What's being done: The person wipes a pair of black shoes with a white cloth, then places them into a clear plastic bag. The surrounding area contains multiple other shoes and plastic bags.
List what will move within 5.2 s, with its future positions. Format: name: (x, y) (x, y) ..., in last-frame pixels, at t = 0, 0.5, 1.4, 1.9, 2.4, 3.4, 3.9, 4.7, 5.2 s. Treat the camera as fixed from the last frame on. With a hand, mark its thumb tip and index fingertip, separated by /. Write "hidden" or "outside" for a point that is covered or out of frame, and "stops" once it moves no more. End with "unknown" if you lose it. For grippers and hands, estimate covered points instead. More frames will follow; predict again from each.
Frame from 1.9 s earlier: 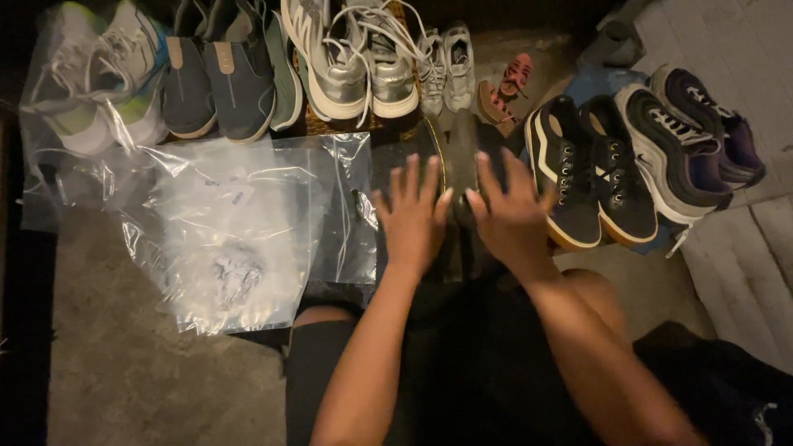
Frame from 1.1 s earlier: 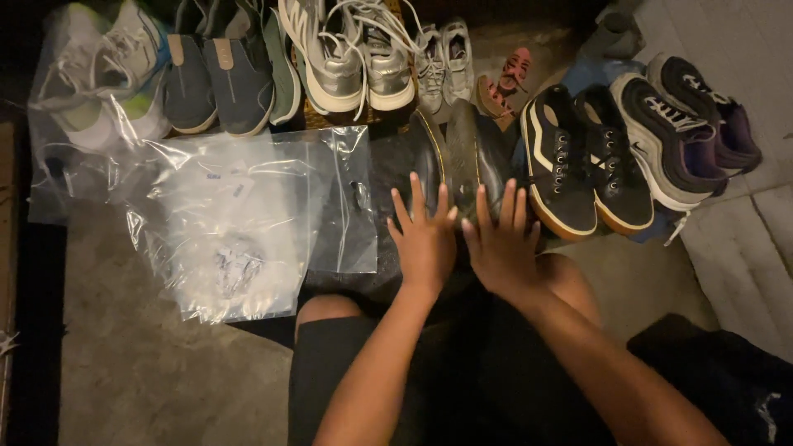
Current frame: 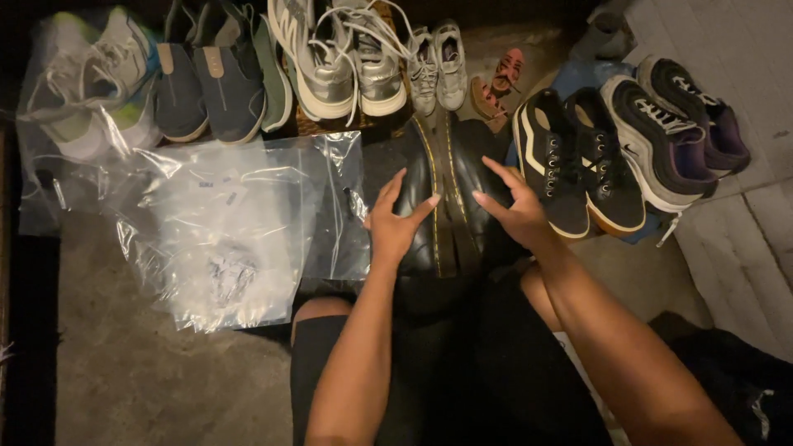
black leather shoe with yellow stitching: (419, 198) (413, 194) (404, 188) (409, 162) (417, 194) (404, 203) (403, 210) (411, 184) (402, 195)
black leather shoe with yellow stitching: (481, 195) (479, 186) (469, 187) (468, 182) (467, 191) stops
left hand: (438, 201)/(403, 169) (431, 194)/(414, 159) (442, 191)/(425, 161) (449, 163)/(441, 142) (404, 168)/(389, 160) (426, 178)/(403, 152) (462, 237)/(393, 233) (428, 153)/(421, 133) (395, 188)/(379, 174)
right hand: (477, 196)/(484, 159) (476, 196)/(480, 158) (447, 193)/(440, 160) (452, 162)/(454, 145) (488, 167)/(481, 148) (485, 158)/(487, 146) (472, 222)/(497, 225) (451, 142)/(441, 139) (505, 172)/(505, 170)

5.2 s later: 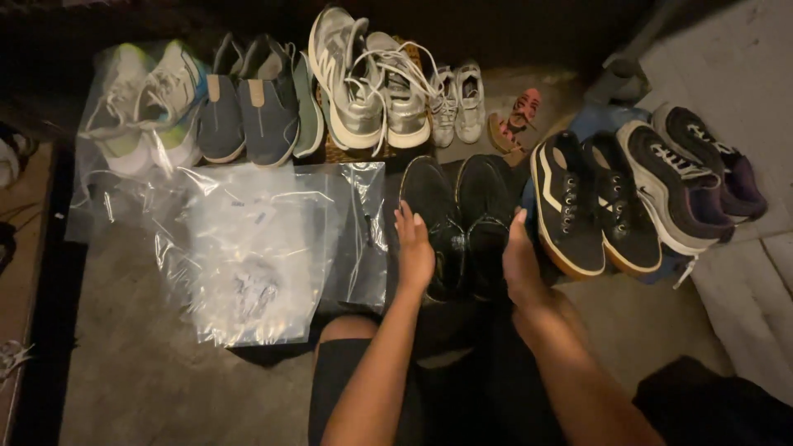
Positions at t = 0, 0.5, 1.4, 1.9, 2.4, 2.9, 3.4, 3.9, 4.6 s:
black leather shoe with yellow stitching: (432, 227) (431, 229) (425, 228) (425, 227) (422, 239) stops
clear plastic zip bag: (273, 237) (273, 237) (275, 235) (280, 232) (301, 230) (399, 244) (430, 264) (428, 226) (400, 249)
left hand: (417, 217)/(402, 202) (428, 262)/(414, 247) (399, 233)/(383, 216) (377, 211)/(368, 199) (396, 221)/(395, 211) (489, 250)/(493, 242) (346, 206)/(290, 198) (262, 224)/(272, 234) (464, 283)/(447, 222)
right hand: (524, 208)/(523, 206) (511, 250)/(516, 241) (446, 237)/(477, 206) (447, 242)/(472, 208) (368, 255)/(361, 242) (349, 261)/(345, 221) (339, 246)/(326, 208) (377, 233)/(357, 168) (397, 222)/(388, 195)

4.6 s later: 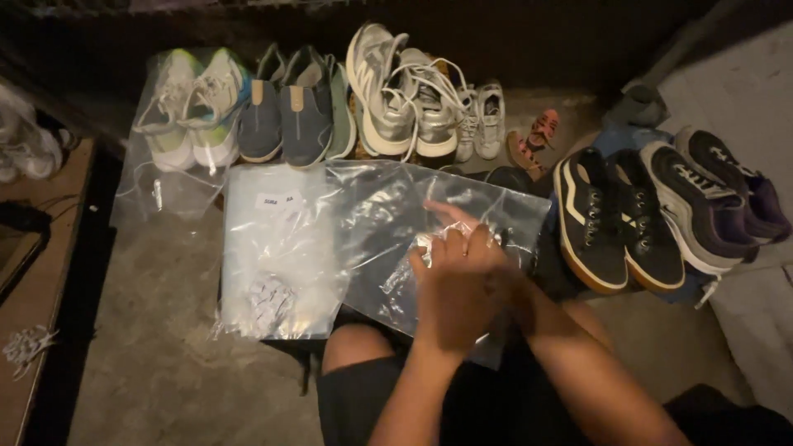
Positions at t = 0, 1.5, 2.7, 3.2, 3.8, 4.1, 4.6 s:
black leather shoe with yellow stitching: (456, 235) (460, 235) (600, 267) (548, 353) (546, 334) (542, 321) (546, 317)
black leather shoe with yellow stitching: (514, 227) (522, 230) (623, 218) (556, 287) (567, 280) (558, 267) (554, 264)
clear plastic zip bag: (428, 254) (382, 239) (372, 241) (352, 246) (366, 249) (378, 246) (378, 240)
left hand: (491, 288)/(478, 228) (434, 261)/(441, 213) (432, 260)/(441, 207) (428, 252)/(437, 208) (424, 249)/(451, 226) (417, 248)/(453, 229) (420, 259)/(447, 235)
right hand: (426, 228)/(416, 202) (477, 246)/(485, 204) (653, 273)/(649, 190) (620, 315)/(548, 248) (583, 293)/(554, 221) (577, 285)/(545, 214) (583, 279)/(549, 201)

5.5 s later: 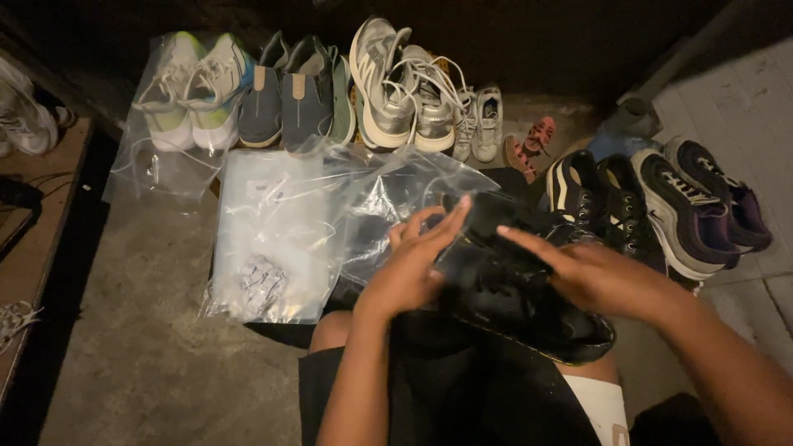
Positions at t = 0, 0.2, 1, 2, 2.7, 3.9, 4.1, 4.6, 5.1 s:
black leather shoe with yellow stitching: (511, 301) (501, 289) (469, 272) (469, 274) (449, 281) (440, 257) (446, 253) stops
black leather shoe with yellow stitching: (533, 244) (526, 240) (515, 243) (512, 244) (500, 255) (494, 250) (500, 249) stops
clear plastic zip bag: (384, 213) (395, 211) (416, 214) (439, 217) (433, 219) (438, 207) (446, 203) (451, 203) (444, 207)
left hand: (433, 278)/(464, 200) (470, 275)/(494, 214) (529, 285)/(529, 250) (437, 220)/(418, 205) (413, 233)/(459, 221) (471, 267)/(455, 218) (458, 260)/(454, 226) (459, 258)/(452, 234) (416, 269)/(409, 260)
right hand: (561, 291)/(505, 229) (560, 286)/(496, 239) (530, 284)/(519, 206) (540, 287)/(537, 233) (498, 293)/(514, 218) (478, 268)/(482, 217) (488, 267)/(501, 220) (522, 236)/(536, 199) (525, 253)/(528, 209)

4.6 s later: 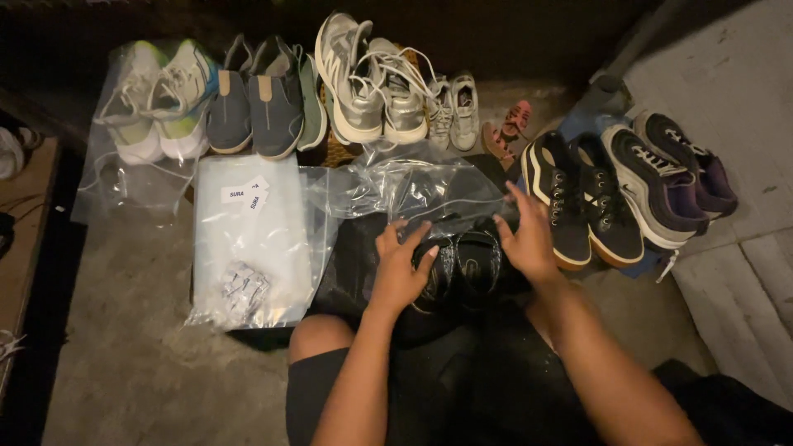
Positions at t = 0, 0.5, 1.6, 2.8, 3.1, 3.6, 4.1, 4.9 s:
black leather shoe with yellow stitching: (429, 245) (426, 250) (433, 246) (454, 237) (450, 236) (448, 242) (442, 241) (449, 241)
black leather shoe with yellow stitching: (477, 239) (477, 243) (483, 234) (504, 221) (502, 223) (500, 230) stops
clear plastic zip bag: (424, 196) (419, 200) (422, 198) (443, 190) (444, 194) (440, 191) (430, 185) (434, 188)
left hand: (435, 250)/(427, 227) (396, 264)/(389, 255) (395, 243)/(388, 234) (417, 247)/(422, 244) (415, 253)/(420, 248) (482, 252)/(481, 214) (476, 225)/(471, 199) (434, 197)/(444, 188)
right hand: (498, 222)/(507, 185) (503, 239)/(501, 195) (508, 213)/(513, 180) (539, 213)/(549, 184) (535, 222)/(540, 195) (506, 229)/(548, 196) (481, 264)/(479, 227) (467, 267)/(468, 221)

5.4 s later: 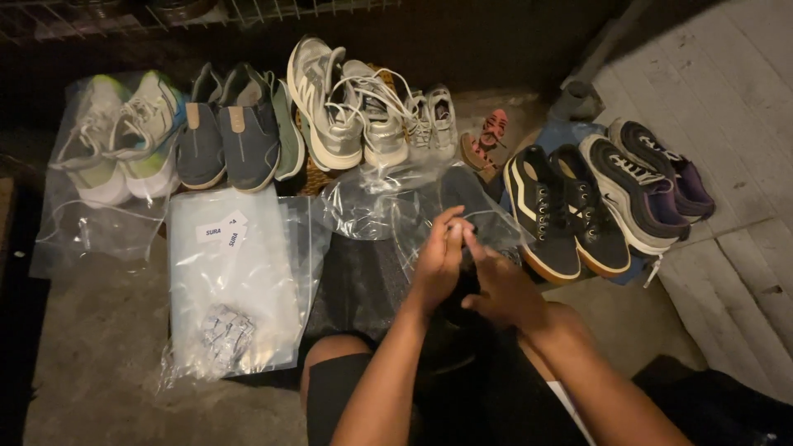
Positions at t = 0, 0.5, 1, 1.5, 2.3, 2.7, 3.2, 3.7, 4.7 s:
black leather shoe with yellow stitching: (430, 258) (436, 264) (459, 274) (455, 277) (455, 266) (460, 265) (464, 262) (445, 264) (450, 230)
black leather shoe with yellow stitching: (483, 242) (482, 243) (503, 236) (499, 235) (504, 230) (507, 228) (507, 226) (502, 224) (517, 197)
clear plastic zip bag: (419, 211) (412, 215) (434, 217) (432, 224) (432, 216) (433, 218) (437, 210) (424, 215) (462, 183)
left hand: (456, 226)/(461, 208) (432, 227)/(434, 213) (386, 237)/(347, 255) (441, 235)/(404, 238) (395, 238)/(408, 260) (395, 242)/(393, 223) (436, 260)/(400, 250) (539, 255)/(516, 211) (428, 268)/(379, 230)
right hand: (455, 310)/(463, 228) (452, 329)/(454, 256) (529, 349)/(528, 273) (549, 355)/(530, 271) (534, 351)/(534, 265) (541, 335)/(526, 322) (567, 267)/(569, 244) (534, 347)/(529, 275) (563, 279)/(559, 267)

